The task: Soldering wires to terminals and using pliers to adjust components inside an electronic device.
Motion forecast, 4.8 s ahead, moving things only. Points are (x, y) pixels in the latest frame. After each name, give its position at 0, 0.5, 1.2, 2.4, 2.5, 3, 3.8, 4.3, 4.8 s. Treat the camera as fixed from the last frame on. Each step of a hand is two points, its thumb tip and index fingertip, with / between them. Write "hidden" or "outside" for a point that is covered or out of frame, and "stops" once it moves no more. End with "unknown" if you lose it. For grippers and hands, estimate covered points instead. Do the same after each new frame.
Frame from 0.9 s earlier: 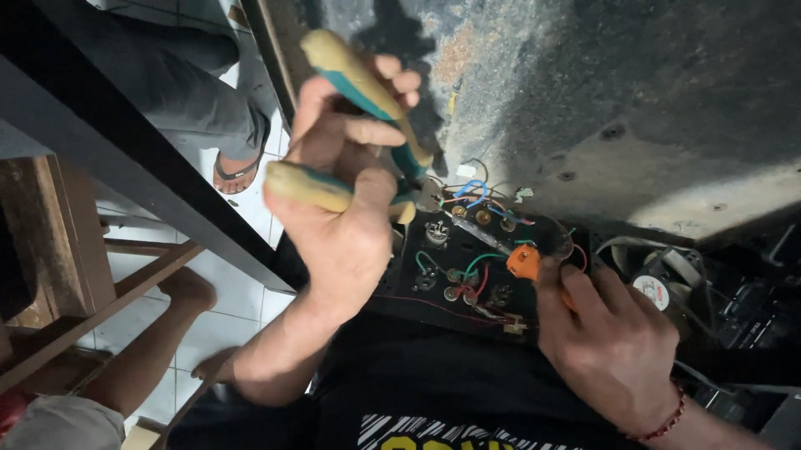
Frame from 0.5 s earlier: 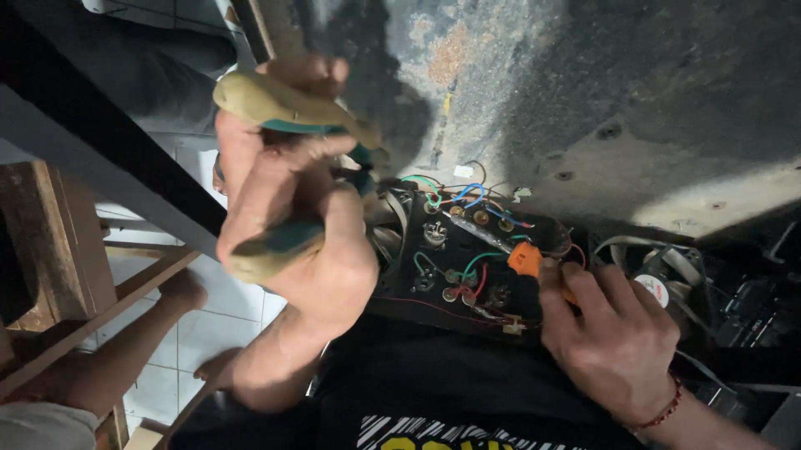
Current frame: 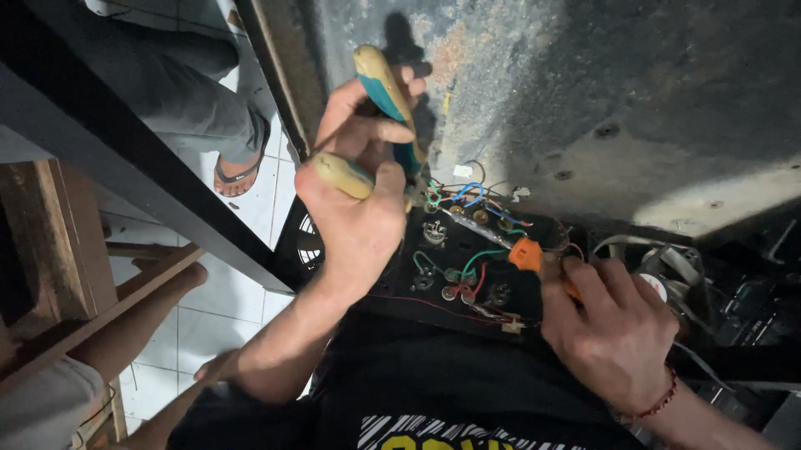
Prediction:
yellow and teal pliers: (386, 148) (414, 165) (384, 165) (411, 151) (416, 151) (421, 164) (397, 155) (467, 178) (390, 141)
orange-handled soldering iron: (528, 255) (528, 254) (533, 258) (562, 275) (573, 282) (631, 303) (678, 317) (664, 336) (690, 317)
left hand: (390, 167)/(413, 144) (414, 178)/(440, 174) (384, 176)/(416, 156) (408, 164)/(443, 153) (415, 167)/(451, 155) (419, 172)/(459, 155) (405, 167)/(416, 146) (472, 186)/(506, 186) (392, 149)/(406, 124)
right hand: (554, 250)/(551, 279) (541, 252)/(565, 291) (550, 255)/(565, 292) (585, 272)/(590, 308) (607, 287)/(599, 306) (651, 336)/(655, 319) (693, 363)/(684, 360) (681, 357)/(708, 362) (703, 363)/(710, 341)

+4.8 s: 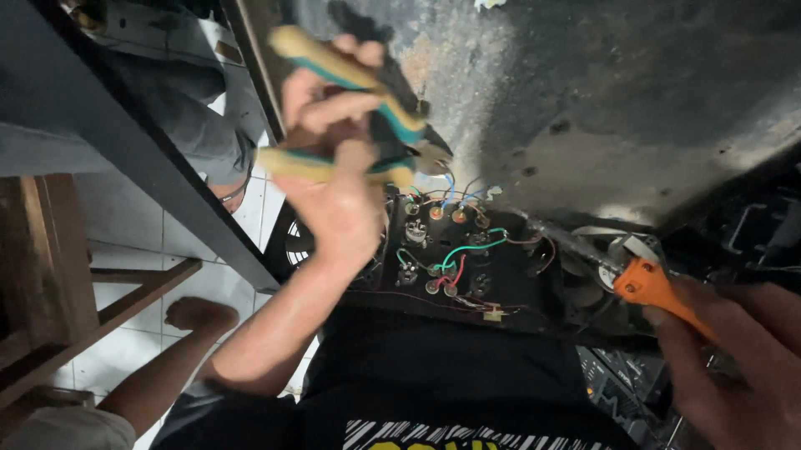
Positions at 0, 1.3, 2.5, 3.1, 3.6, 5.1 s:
yellow and teal pliers: (369, 131) (432, 201) (444, 227) (418, 227) (397, 224) (360, 161)
orange-handled soldering iron: (643, 283) (629, 294) (663, 278) (631, 280) (611, 294) (569, 294)
left hand: (372, 141)/(381, 112) (424, 204)/(453, 188) (443, 242)/(468, 214) (407, 229)/(451, 211) (381, 228)/(423, 206) (345, 147)/(337, 143)
right hand: (658, 322)/(662, 302) (659, 325)/(645, 324) (662, 319)/(695, 285) (632, 303)/(656, 291) (634, 329)/(624, 318) (583, 312)/(592, 300)

